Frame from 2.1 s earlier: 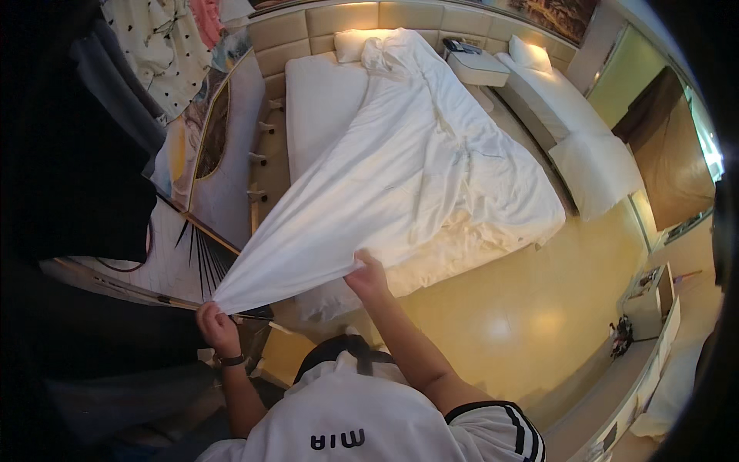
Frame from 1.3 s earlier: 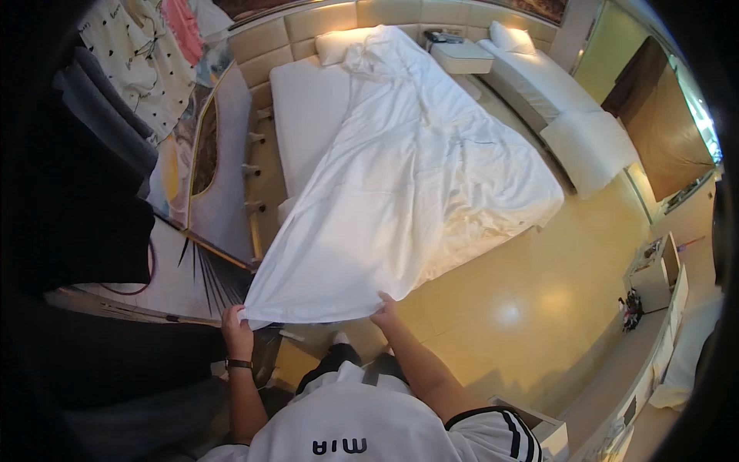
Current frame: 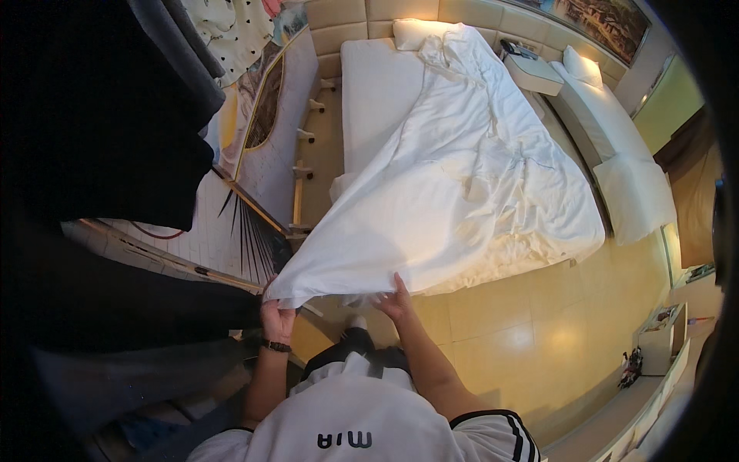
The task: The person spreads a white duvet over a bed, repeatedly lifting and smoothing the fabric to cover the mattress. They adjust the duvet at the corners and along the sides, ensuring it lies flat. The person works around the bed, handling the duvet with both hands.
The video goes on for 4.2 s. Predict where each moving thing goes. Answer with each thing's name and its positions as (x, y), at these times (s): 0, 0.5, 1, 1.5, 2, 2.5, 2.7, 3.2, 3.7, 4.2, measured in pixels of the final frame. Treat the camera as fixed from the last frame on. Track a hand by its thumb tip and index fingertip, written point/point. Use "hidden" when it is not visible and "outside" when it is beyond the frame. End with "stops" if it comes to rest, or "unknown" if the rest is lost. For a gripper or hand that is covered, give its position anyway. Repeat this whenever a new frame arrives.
white duvet: (450, 179) (461, 183) (469, 191) (469, 201) (465, 200) (468, 196) (483, 199) (481, 184) (496, 179) (505, 169)
left hand: (276, 290)/(275, 275) (297, 298)/(293, 287) (294, 306)/(291, 304) (284, 319)/(286, 312) (251, 304)/(250, 300) (270, 309)/(275, 308) (336, 306)/(348, 321) (379, 289)/(386, 287) (372, 271)/(382, 272) (477, 250)/(482, 251)
right hand: (396, 273)/(385, 274) (394, 264)/(381, 260) (428, 283)/(428, 275) (401, 299)/(401, 296) (404, 272)/(400, 263) (414, 310)/(418, 305) (412, 300)/(412, 302) (434, 276)/(431, 269) (505, 261)/(502, 260) (502, 264)/(495, 263)

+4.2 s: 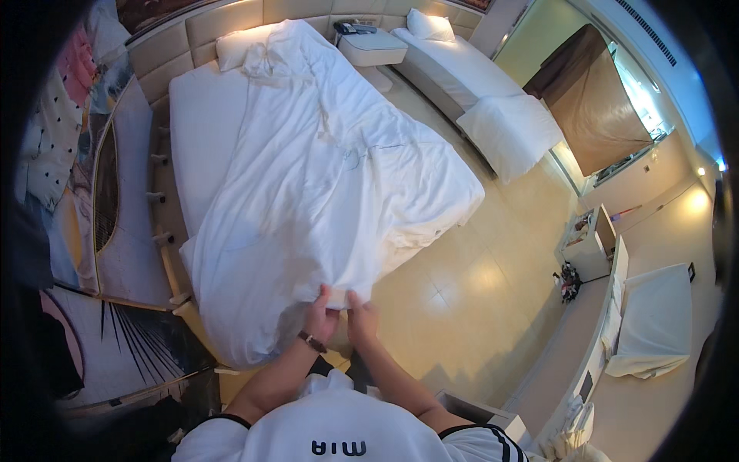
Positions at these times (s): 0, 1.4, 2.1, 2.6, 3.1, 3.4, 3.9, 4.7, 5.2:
white duvet: (323, 185) (365, 183) (373, 165) (395, 161) (405, 161) (416, 164) (398, 170) (380, 178) (358, 198)
left hand: (321, 287)/(330, 282) (348, 291)/(354, 293) (414, 254)/(417, 250) (410, 251)/(412, 248) (418, 278)/(414, 272) (428, 275)/(423, 270) (431, 281)/(426, 280) (442, 272)/(437, 269) (381, 310)/(380, 304)
right hand: (353, 291)/(347, 290) (434, 248)/(433, 249) (440, 240)/(429, 234) (497, 205)/(491, 202) (467, 218)/(455, 216) (497, 195)/(488, 192) (508, 209)/(502, 210) (443, 258)/(433, 264) (457, 253)/(450, 256)

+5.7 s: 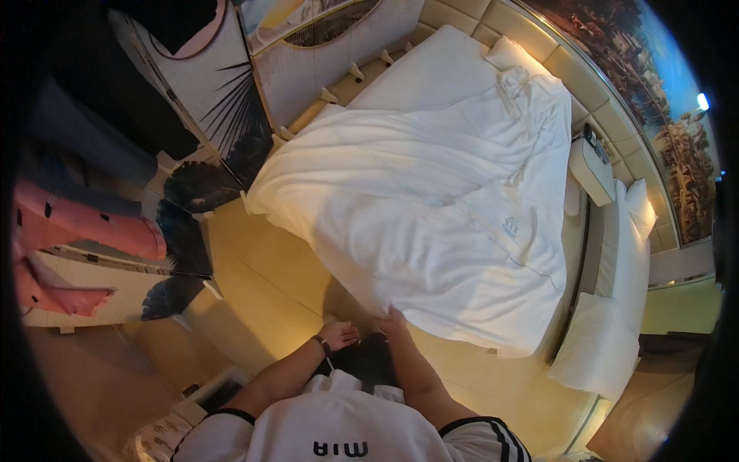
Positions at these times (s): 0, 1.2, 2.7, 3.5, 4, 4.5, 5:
white duvet: (439, 214) (444, 165) (469, 123) (482, 81) (481, 80) (485, 56) (485, 46)
left hand: (350, 322)/(353, 325) (312, 145)/(312, 146) (415, 100)/(409, 102) (429, 55)/(431, 65) (425, 43)/(423, 47) (432, 35)/(433, 42) (441, 12)/(441, 14)
right hand: (391, 305)/(385, 304) (351, 218)/(358, 215) (352, 120)/(353, 121) (406, 43)/(406, 44) (397, 46)/(396, 52) (426, 30)/(423, 33) (444, 28)/(443, 34)

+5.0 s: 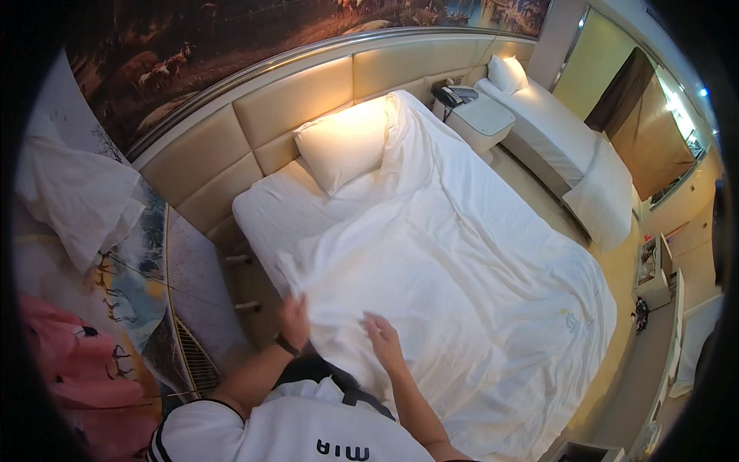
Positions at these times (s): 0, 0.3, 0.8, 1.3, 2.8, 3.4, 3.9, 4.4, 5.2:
white duvet: (456, 289) (444, 264) (393, 225) (364, 189) (332, 154) (379, 208) (369, 208) (359, 196) (339, 178)
left hand: (305, 297)/(305, 295) (322, 318)/(335, 325) (255, 214)/(267, 216) (243, 217)/(250, 217) (255, 122)/(256, 126) (258, 180)/(255, 186) (254, 158)/(257, 161) (257, 194)/(250, 199) (252, 166)/(249, 170)
right hand: (363, 324)/(362, 321) (342, 304)/(337, 302) (284, 295)/(280, 296) (294, 181)/(284, 190) (207, 163)/(211, 165) (224, 187)/(227, 183) (233, 207)/(235, 212) (261, 200)/(257, 200) (241, 196)/(245, 192)

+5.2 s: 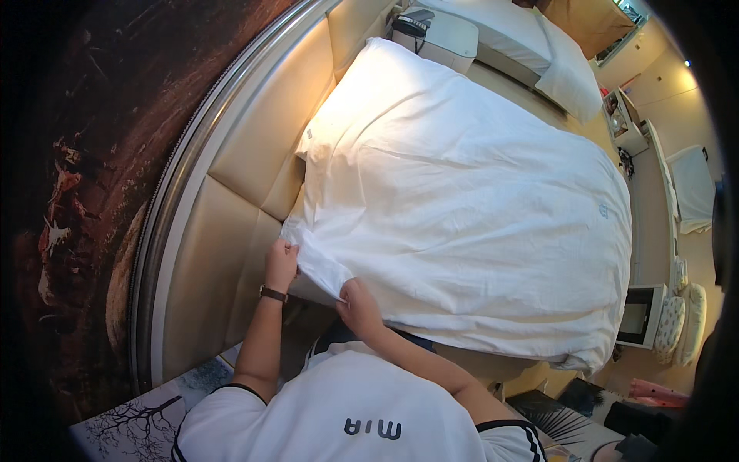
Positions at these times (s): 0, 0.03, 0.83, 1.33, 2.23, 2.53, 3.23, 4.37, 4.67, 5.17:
white duvet: (462, 208) (463, 208) (469, 208) (470, 204) (481, 210) (489, 217) (536, 246) (627, 315) (636, 317) (652, 325)
left hand: (301, 245)/(298, 251) (303, 247)/(298, 252) (338, 271)/(336, 249) (352, 276)/(351, 269) (325, 251)/(322, 260) (338, 261)/(331, 259) (360, 210)/(364, 214) (624, 249)/(621, 245) (641, 282)/(639, 280) (665, 303)/(665, 298)
right hand: (343, 300)/(347, 293) (344, 301)/(348, 294) (367, 272)/(364, 271) (363, 283)/(363, 278) (384, 332)/(388, 319) (393, 345)/(398, 348) (475, 341)/(468, 338) (609, 347)/(612, 344) (615, 362)/(616, 359) (633, 373)/(630, 372)

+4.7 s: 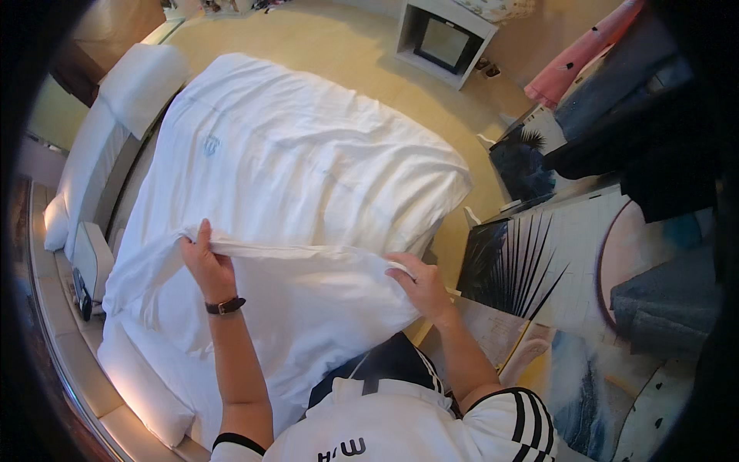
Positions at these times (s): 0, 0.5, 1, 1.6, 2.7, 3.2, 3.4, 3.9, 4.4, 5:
white duvet: (294, 208) (340, 133) (357, 151) (322, 165) (310, 113) (328, 123) (354, 105) (387, 94) (407, 90) (386, 60)
left hand: (203, 225)/(199, 229) (289, 82)/(277, 80) (441, 110)/(430, 106) (426, 174)/(426, 174) (472, 126)/(465, 124) (461, 167)/(457, 168) (466, 135)/(448, 132) (490, 130)/(488, 132) (485, 104)/(480, 102) (482, 88)/(478, 90)
right hand: (390, 272)/(391, 259) (477, 180)/(470, 184) (473, 182)/(470, 186) (481, 176)/(479, 181) (458, 135)/(450, 141) (448, 115)/(451, 123) (457, 100)/(460, 106) (459, 83)/(459, 85) (462, 92)/(466, 95) (476, 82)/(474, 87)

